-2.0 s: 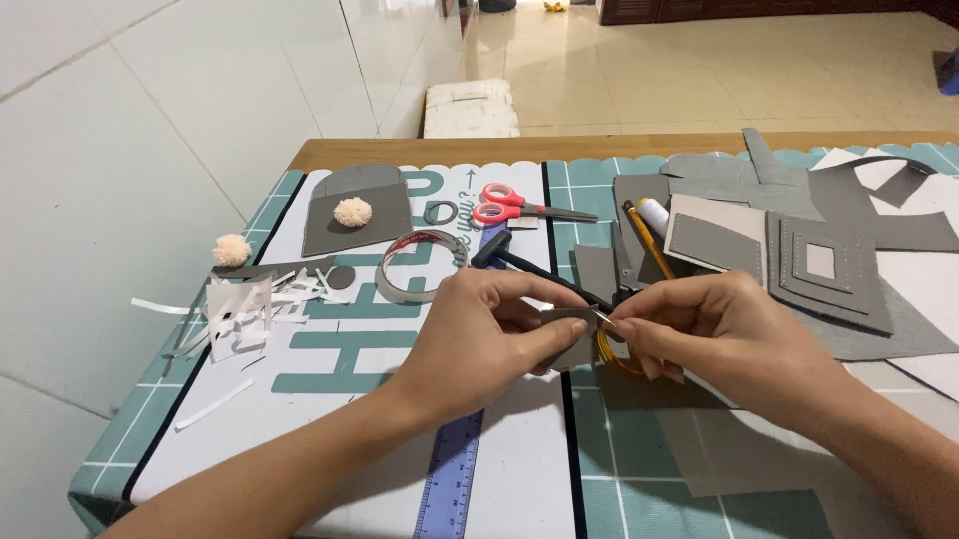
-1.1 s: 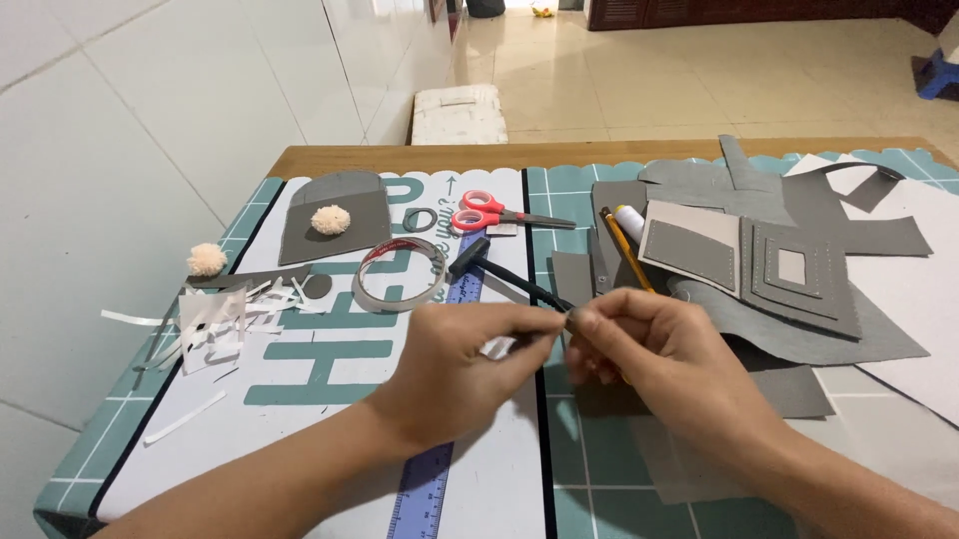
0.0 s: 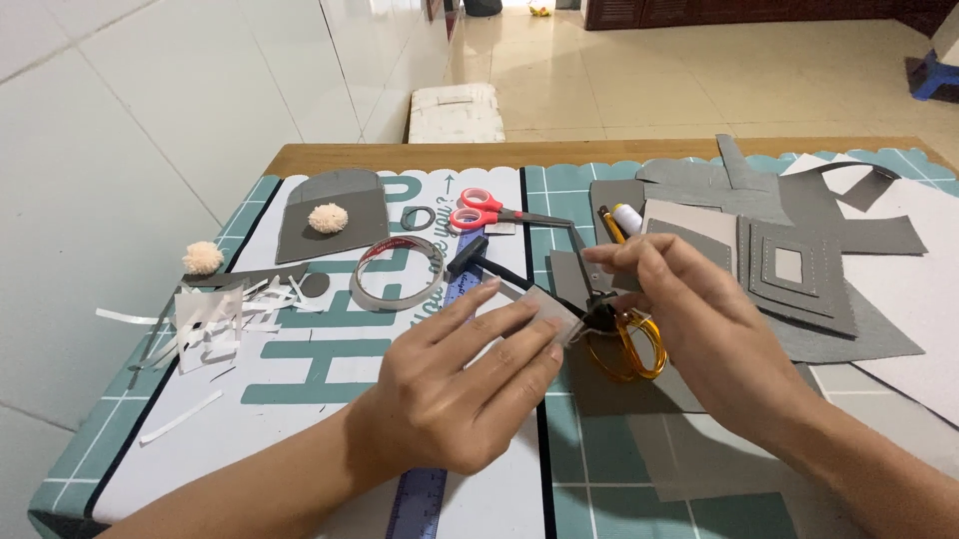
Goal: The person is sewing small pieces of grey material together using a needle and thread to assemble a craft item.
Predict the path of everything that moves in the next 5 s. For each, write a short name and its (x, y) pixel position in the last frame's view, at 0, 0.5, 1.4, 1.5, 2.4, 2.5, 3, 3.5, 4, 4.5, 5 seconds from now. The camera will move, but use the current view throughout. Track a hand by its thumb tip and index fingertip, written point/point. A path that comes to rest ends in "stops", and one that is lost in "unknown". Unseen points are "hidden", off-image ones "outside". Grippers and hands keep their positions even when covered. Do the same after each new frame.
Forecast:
small grey square of material: (545, 316) (536, 337) (535, 327) (539, 330) (540, 335) (540, 335) (543, 338) (553, 313) (551, 317) (549, 321) (542, 330)
sewing needle with thread: (629, 258) (718, 195) (564, 303) (565, 306) (563, 312) (563, 313) (564, 320) (560, 307) (563, 318) (602, 264) (763, 198)
left hand: (553, 352)/(551, 355) (554, 342)/(545, 342) (546, 313)/(548, 292) (549, 318)/(548, 298) (552, 322)/(544, 310) (552, 322)/(544, 310) (549, 325)/(551, 318) (541, 325)/(550, 316) (545, 338)/(554, 333) (555, 330)/(559, 324) (538, 318)/(539, 308)
right hand: (638, 262)/(602, 269) (714, 208)/(728, 222) (578, 316)/(574, 338) (579, 317)/(576, 344) (574, 323)/(572, 350) (574, 324)/(571, 351) (572, 327)/(583, 362) (570, 317)/(574, 326) (570, 316)/(577, 332) (609, 265)/(600, 282) (763, 213)/(785, 190)

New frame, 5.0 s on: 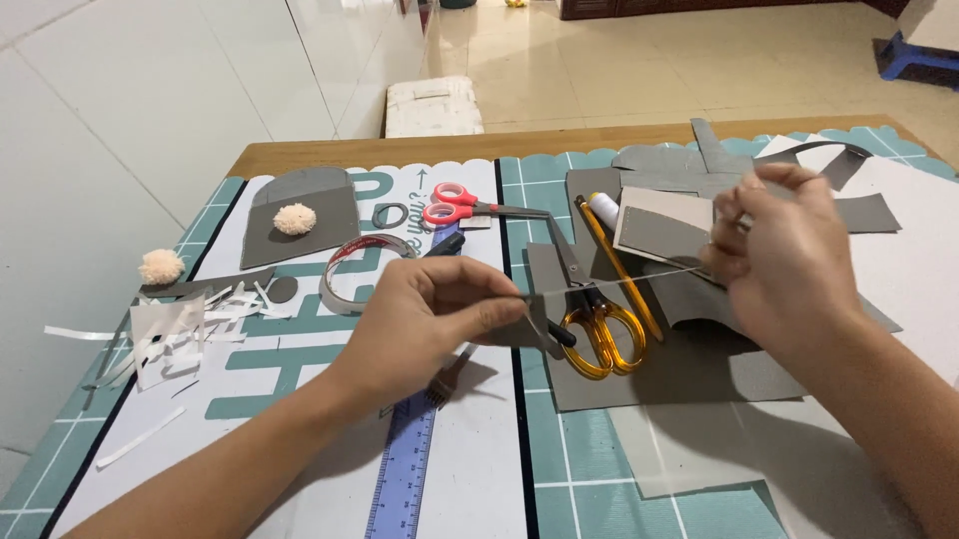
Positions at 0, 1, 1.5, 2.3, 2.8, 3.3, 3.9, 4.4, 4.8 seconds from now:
small grey square of material: (524, 325) (498, 292) (521, 306) (524, 326) (525, 328) (524, 330) (529, 332) (541, 309) (531, 290)
sewing needle with thread: (745, 180) (631, 246) (569, 282) (548, 302) (548, 308) (552, 308) (551, 316) (548, 311) (540, 299)
left hand: (520, 312)/(521, 302) (501, 284)/(501, 266) (519, 297)/(523, 281) (527, 311)/(530, 297) (529, 315)/(532, 301) (528, 315)/(530, 305) (530, 319)/(536, 308) (529, 330)/(544, 317) (527, 304)/(529, 290)
right hand: (745, 195)/(766, 170) (717, 176)/(697, 168) (575, 291)/(570, 301) (562, 314)/(573, 338) (564, 317)/(575, 341) (563, 320)/(575, 346) (563, 328)/(581, 353) (565, 321)/(582, 340) (549, 306)/(557, 321)

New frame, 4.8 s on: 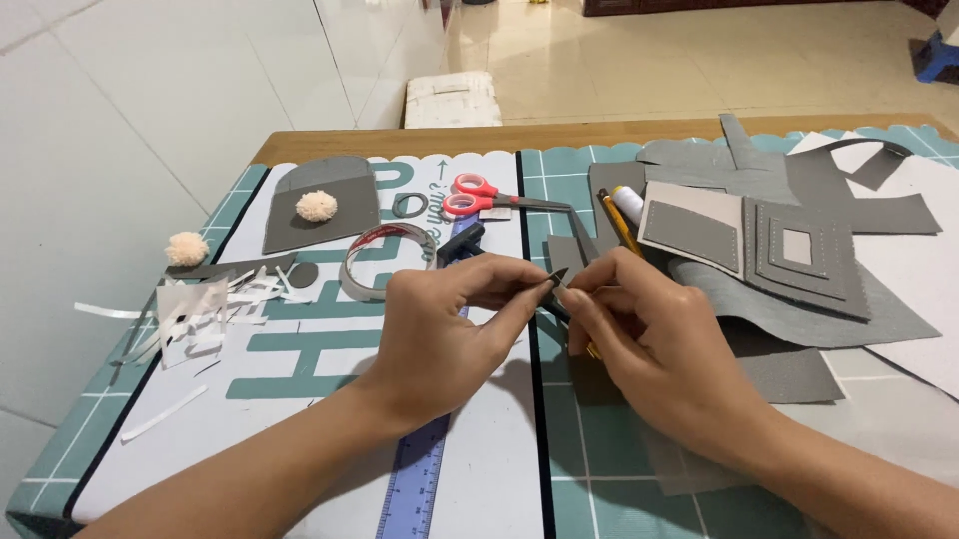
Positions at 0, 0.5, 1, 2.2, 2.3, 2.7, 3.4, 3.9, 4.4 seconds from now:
small grey square of material: (548, 281) (550, 296) (554, 283) (562, 325) (548, 305) (533, 276) (552, 310) stops
sewing needle with thread: (557, 292) (569, 288) (567, 280) (799, 118) (821, 112) (732, 179) (574, 295) (573, 297) (566, 292)
left hand: (544, 296)/(547, 282) (551, 310)/(557, 290) (540, 289)/(553, 276) (556, 305)/(557, 299) (536, 284)/(539, 274) (526, 262)/(530, 252) (547, 288)/(544, 292) (549, 289)/(547, 291) (547, 306)/(552, 294)
right hand: (566, 299)/(574, 315) (582, 288)/(590, 321) (568, 292)/(559, 321) (786, 120)/(804, 148) (811, 111)/(827, 141) (719, 180)/(721, 163) (592, 305)/(583, 308) (591, 307)/(582, 308) (584, 310)/(582, 316)

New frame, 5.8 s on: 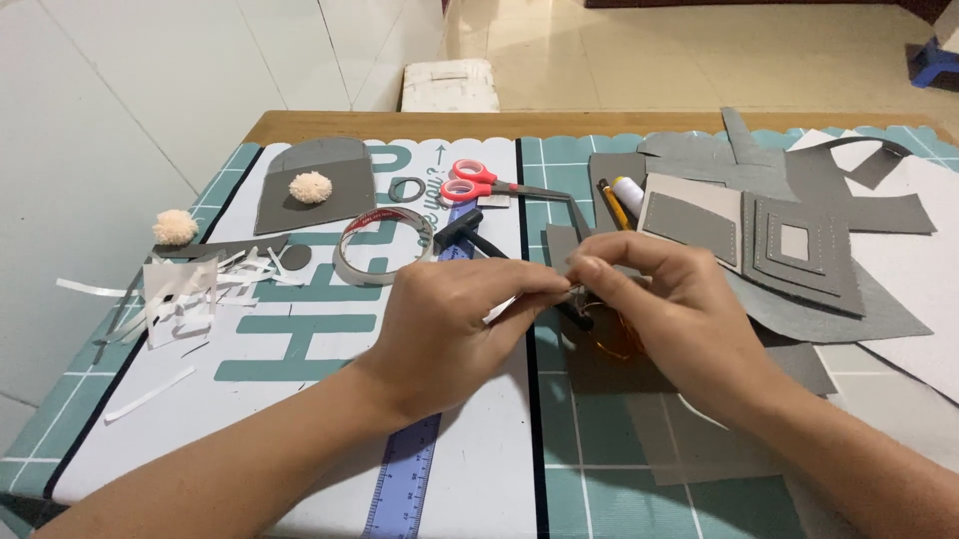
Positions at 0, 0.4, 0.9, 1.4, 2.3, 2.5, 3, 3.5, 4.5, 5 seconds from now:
small grey square of material: (548, 301) (554, 317) (441, 170) (542, 283) (540, 289) (543, 290) (543, 291) (552, 287) (566, 296) (488, 226)
sewing needle with thread: (574, 269) (683, 183) (663, 197) (570, 250) (573, 275) (572, 276) (569, 278) (562, 274) hidden hidden
left hand: (556, 298)/(563, 292) (560, 319)/(564, 317) (427, 165)/(420, 166) (539, 268)/(537, 267) (537, 271)/(530, 268) (538, 271)/(533, 267) (538, 272)/(532, 270) (540, 292)/(547, 280) (561, 302)/(560, 295) (475, 213)/(474, 207)
right hand: (580, 262)/(570, 286) (680, 196)/(671, 213) (677, 200)/(661, 221) (591, 270)/(592, 285) (586, 285)/(580, 299) (587, 288)/(581, 300) (587, 290)/(583, 302) (587, 295)/(585, 307) (674, 189)/(674, 213) (796, 178)/(823, 136)

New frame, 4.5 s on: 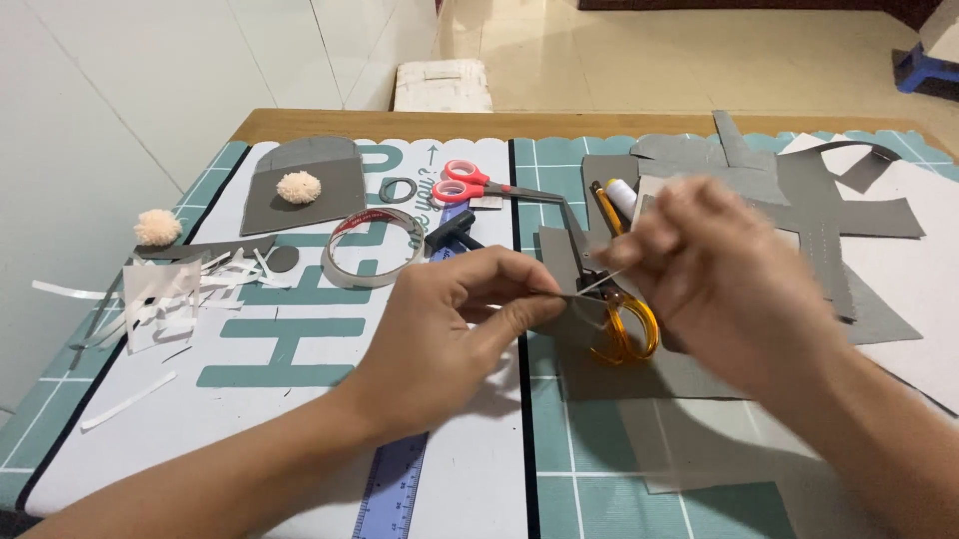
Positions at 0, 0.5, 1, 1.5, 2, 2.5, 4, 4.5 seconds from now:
small grey square of material: (563, 301) (483, 228) (500, 240) (543, 292) (549, 297) (557, 303) (559, 293) (514, 262)
sewing needle with thread: hidden hidden hidden (563, 278) (559, 275) (563, 286) (605, 264) hidden
left hand: (559, 307)/(557, 299) (470, 215)/(470, 210) (485, 229)/(492, 222) (535, 272)/(528, 281) (540, 281)/(537, 284) (546, 303)/(555, 303) (558, 304)/(573, 294) (502, 244)/(509, 238)
right hand: (673, 192)/(673, 216) (794, 182)/(821, 140) (684, 209)/(672, 174) (583, 286)/(582, 292) (578, 291)/(579, 292) (577, 296)/(588, 319) (627, 237)/(618, 259) (826, 137)/(818, 126)

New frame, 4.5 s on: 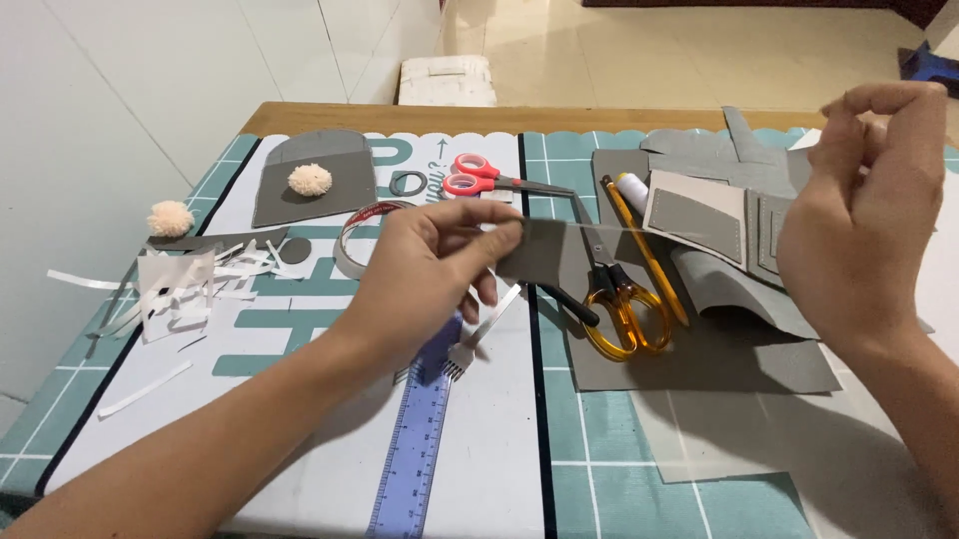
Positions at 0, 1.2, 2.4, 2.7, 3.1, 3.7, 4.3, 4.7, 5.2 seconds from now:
small grey square of material: (532, 252) (559, 283) (556, 288) (559, 291) (562, 294) (572, 293) (584, 291) (592, 290) (583, 297)
sewing needle with thread: hidden (610, 261) (582, 275) (581, 274) (581, 275) (579, 273) (588, 269) (601, 262) (673, 205)
left hand: (521, 233)/(526, 228) (548, 261)/(543, 272) (550, 264)/(547, 270) (552, 268)/(550, 276) (555, 270)/(551, 278) (563, 294)/(572, 288) (557, 282)/(574, 274) (570, 297)/(588, 295) (566, 290)/(579, 295)
right hand: (847, 128)/(839, 117) (628, 267)/(626, 276) (604, 285)/(606, 295) (602, 286)/(604, 296) (600, 286)/(604, 295) (601, 289)/(598, 300) (600, 262)/(579, 270) (609, 255)/(606, 283) (606, 252)/(568, 275)

